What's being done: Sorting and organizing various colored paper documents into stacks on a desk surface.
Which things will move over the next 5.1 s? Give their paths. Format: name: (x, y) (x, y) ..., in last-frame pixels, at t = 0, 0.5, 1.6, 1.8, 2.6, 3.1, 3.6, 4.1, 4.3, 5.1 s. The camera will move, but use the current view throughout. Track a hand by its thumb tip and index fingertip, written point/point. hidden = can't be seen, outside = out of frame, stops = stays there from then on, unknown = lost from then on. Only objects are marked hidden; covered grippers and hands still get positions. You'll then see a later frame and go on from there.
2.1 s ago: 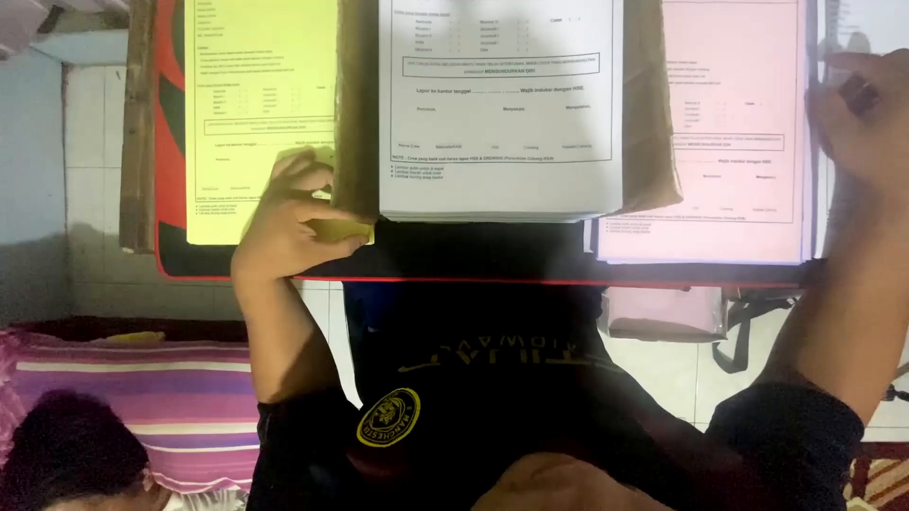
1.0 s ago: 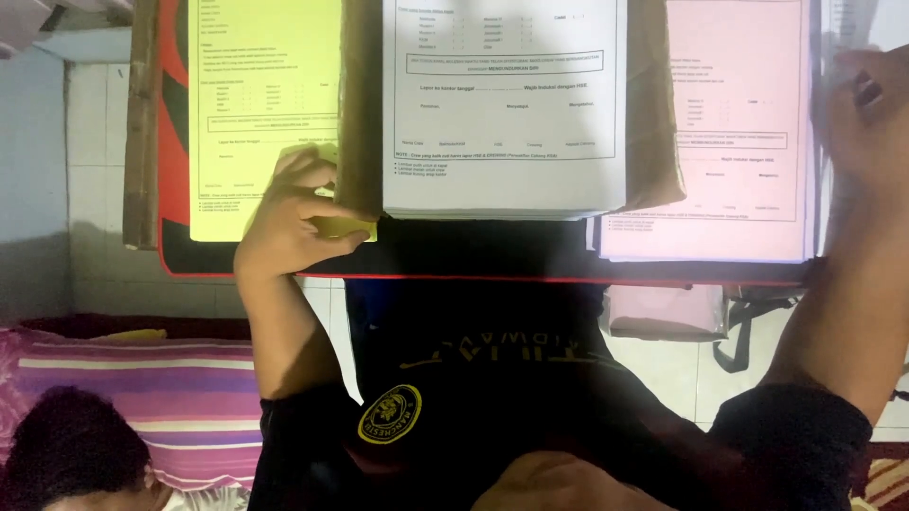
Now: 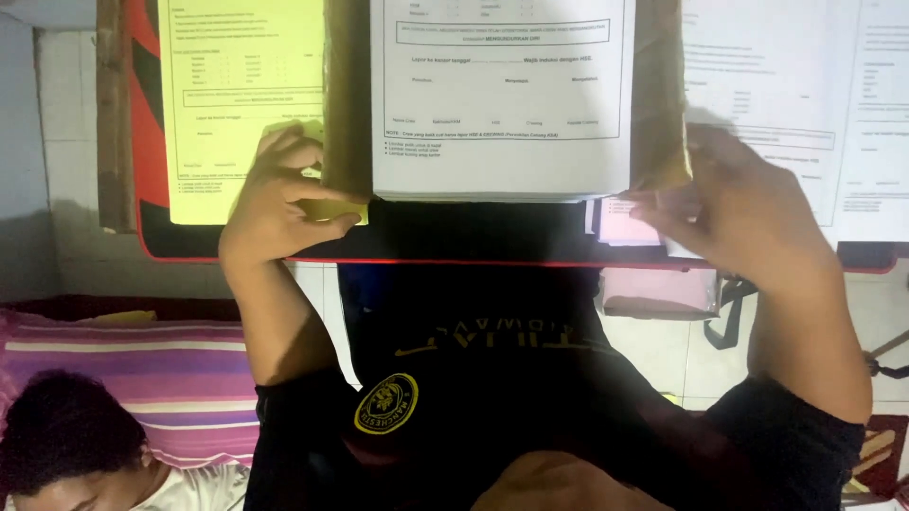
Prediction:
white printed form: (764, 92) (753, 121) (753, 147) (754, 149) (752, 150) (753, 150) (752, 151) (754, 149) (754, 142) (752, 123)
yellow printed form: (244, 88) (248, 102) (253, 117) (253, 117) (253, 117) (253, 117) (253, 117) (253, 117) (253, 117) (251, 109)
left hand: (365, 213)/(365, 204) (369, 213)/(366, 205) (559, 284)/(599, 248) (560, 287)/(599, 248) (564, 287)/(595, 241) (565, 287)/(592, 242) (565, 291)/(594, 245) (561, 293)/(594, 245) (559, 297)/(584, 255) (352, 233)/(361, 219)
right hand: (639, 211)/(639, 199) (631, 222)/(637, 225) (638, 226)/(640, 227) (637, 224)/(638, 227) (610, 250)/(631, 216) (613, 231)/(627, 219) (617, 235)/(618, 224) (625, 222)/(620, 217) (636, 221)/(623, 215) (655, 220)/(646, 203)

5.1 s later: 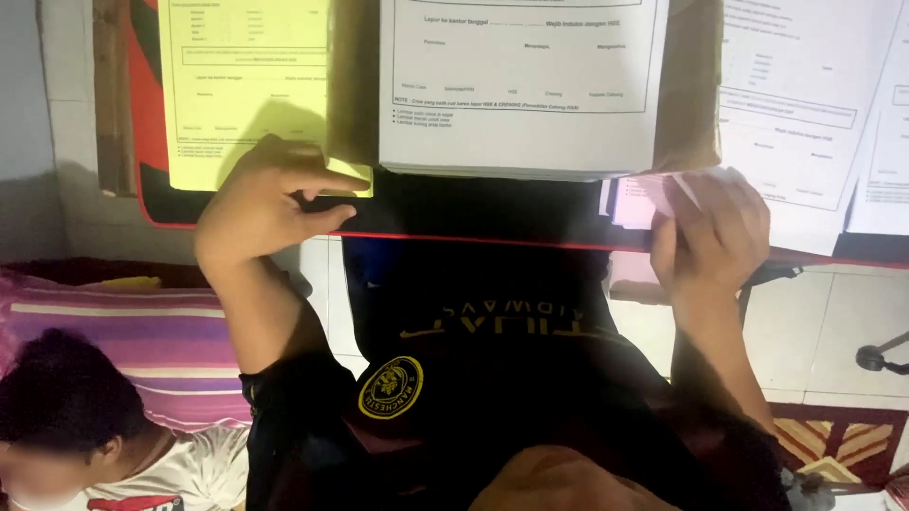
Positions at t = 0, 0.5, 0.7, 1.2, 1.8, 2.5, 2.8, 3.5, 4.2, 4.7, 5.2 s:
white printed form: (791, 102) (792, 104) (796, 106) (797, 108) (796, 109) (796, 109) (798, 108) (806, 79) stops
pink printed form: (650, 192) (653, 187) (655, 187) (658, 185) (658, 183) (659, 183) (660, 182) (682, 181) (688, 180) stops
yellow printed form: (249, 71) (247, 71) (247, 72) (248, 71) (247, 70) (248, 70) (248, 67) (250, 50) (205, 31) (462, 67) (517, 38)
left hand: (355, 208)/(364, 193) (361, 194)/(366, 189) (364, 190)/(370, 181) (359, 185)/(371, 179) (360, 183)/(367, 180) (354, 174)/(332, 183) (347, 172)/(323, 177) (355, 159)/(332, 178) (169, 122)/(174, 119) (514, 207)/(540, 201) (567, 192)/(575, 179)
right hand: (674, 206)/(666, 187) (679, 194)/(668, 181) (680, 193)/(671, 181) (680, 192)/(671, 182) (680, 192)/(670, 178) (681, 192)/(671, 179) (683, 190)/(672, 179) (688, 177)/(676, 177) (692, 185)/(694, 173) (695, 188)/(711, 174) (687, 192)/(701, 183)

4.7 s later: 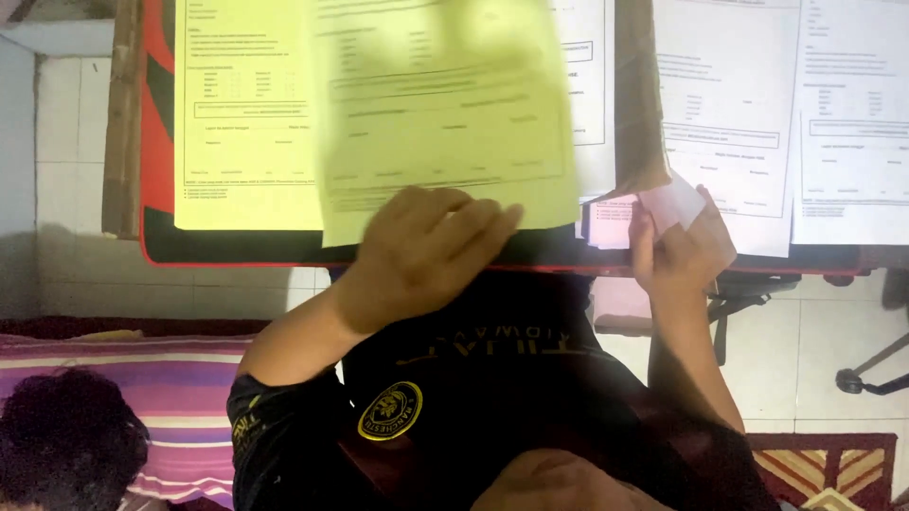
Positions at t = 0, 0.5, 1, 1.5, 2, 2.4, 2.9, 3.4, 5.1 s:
white printed form: (724, 114) (724, 116) (720, 96) (587, 62) (502, 81) (497, 75) (493, 67) (489, 56) (491, 56)
pink printed form: (648, 204) (648, 204) (697, 135) (482, 146) hidden hidden hidden hidden hidden
yellow printed form: (443, 106) (487, 86) (372, 171) (372, 171) (372, 171) (372, 171) hidden hidden hidden
left hand: (493, 219)/(515, 211) (539, 208)/(544, 197) (331, 188)/(291, 86) (439, 208)/(393, 119) (440, 250)/(388, 122) (437, 236)/(392, 128) (443, 225)/(395, 130) (430, 195)/(397, 131) (437, 33)/outside
right hand: (649, 207)/(661, 195) (644, 213)/(656, 205) (728, 186)/(721, 198) (539, 174)/(529, 180) (483, 234)/(487, 136) (586, 207)/(609, 129) (568, 222)/(593, 129) (570, 196)/(597, 118) outside

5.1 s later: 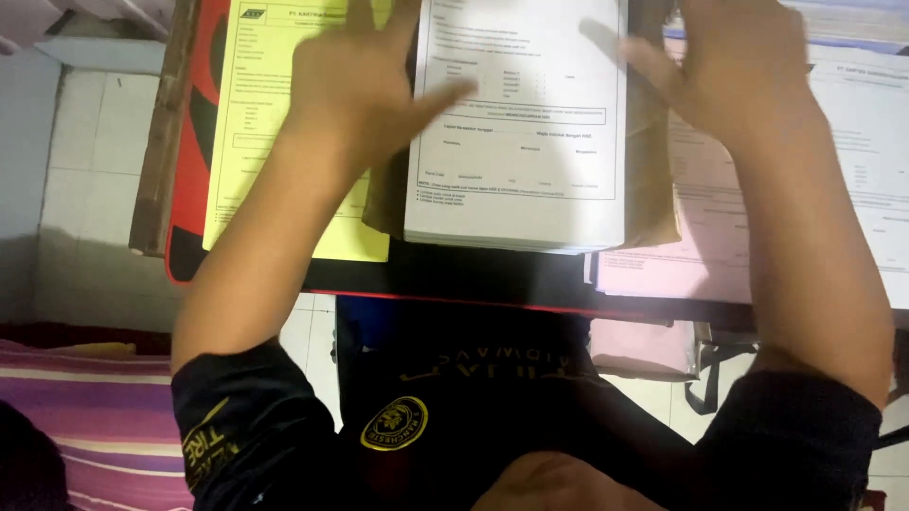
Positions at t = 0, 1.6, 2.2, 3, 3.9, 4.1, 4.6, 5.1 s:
white printed form: (869, 156) (869, 156) (869, 156) (851, 175) (855, 171) (851, 166) (853, 167) (855, 175)
yellow printed form: (259, 114) (302, 127) (304, 128) (303, 128) (305, 115) stops
left hand: (477, 90)/outside (378, 253)/(345, 249) (382, 250)/(340, 248) (378, 246)/(353, 247) (374, 240)/(349, 246) (375, 241)/(356, 248) stops
right hand: (606, 60)/(668, 26) (678, 424)/(657, 412) outside (787, 255)/(804, 258) (801, 255)/(801, 253) (806, 254)/(799, 252) (804, 258)/(797, 256) (812, 257)/(798, 256)

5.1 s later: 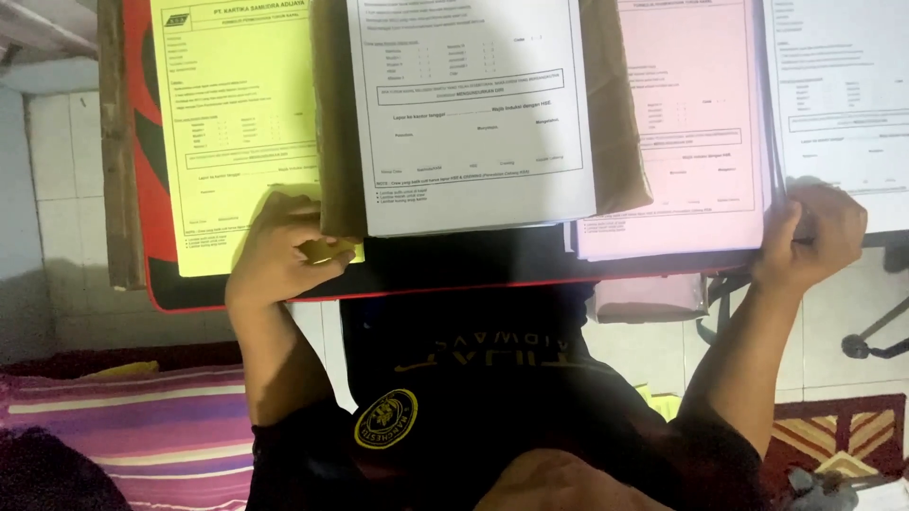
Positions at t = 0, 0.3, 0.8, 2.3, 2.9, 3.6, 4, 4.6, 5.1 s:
white printed form: (842, 102) (843, 98) (828, 103) (824, 123) (825, 122) (734, 136) (696, 158) (688, 170) (692, 170)
yellow printed form: (241, 128) (241, 132) (244, 130) (249, 148) (250, 149) (247, 150) (245, 156) (251, 164) (251, 164)
left hand: (352, 250)/(324, 256) (356, 246)/(330, 257) (355, 243)/(351, 253) (357, 238)/(359, 249) (355, 246)/(335, 253) (340, 240)/(322, 248) (343, 244)/(321, 249) (548, 297)/(569, 261) (549, 293)/(571, 251)
right hand: (801, 197)/(789, 196) (804, 200)/(791, 196) (775, 202)/(789, 198) (805, 207)/(787, 208) (842, 197)/(842, 174) (682, 236)/(672, 216) (639, 246)/(594, 233) (601, 240)/(605, 228) (593, 247)/(604, 228)

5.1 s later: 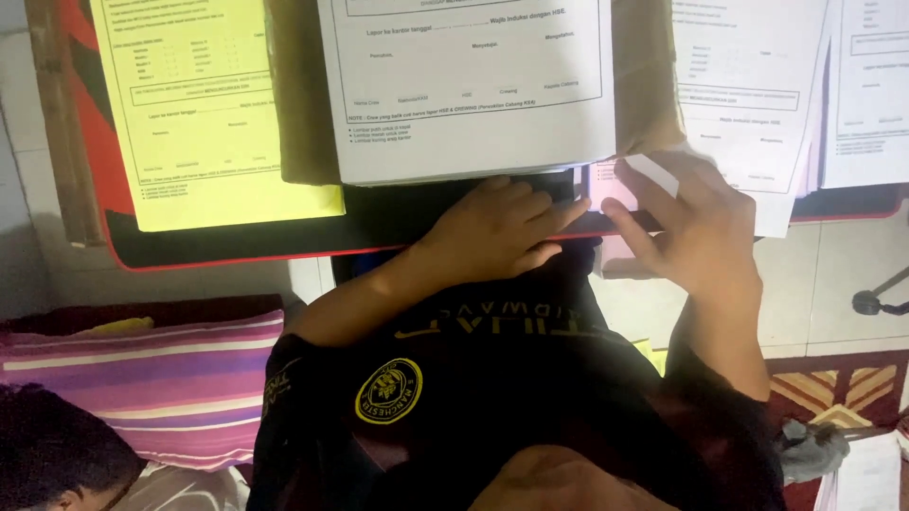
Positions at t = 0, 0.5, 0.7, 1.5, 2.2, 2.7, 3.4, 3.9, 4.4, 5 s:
pink printed form: (608, 185) (608, 185) (608, 185) (608, 185) (606, 183) (610, 182) (624, 180) (617, 179) (616, 171) (631, 176)
left hand: (553, 250)/(581, 203) (551, 246)/(578, 203) (551, 247)/(577, 202) (551, 248)/(580, 204) (552, 254)/(583, 210) (556, 251)/(598, 201) (436, 327)/(447, 311) (333, 205)/(283, 209) (305, 192)/(317, 201) (271, 154)/(268, 161)
right hand: (607, 197)/(621, 174) (601, 200)/(621, 170) (598, 201)/(620, 171) (602, 195)/(621, 170) (609, 188)/(625, 173) (605, 196)/(623, 173) (621, 190)/(623, 187) (619, 177)/(629, 180) (626, 172)/(624, 169) (634, 171)/(631, 160)

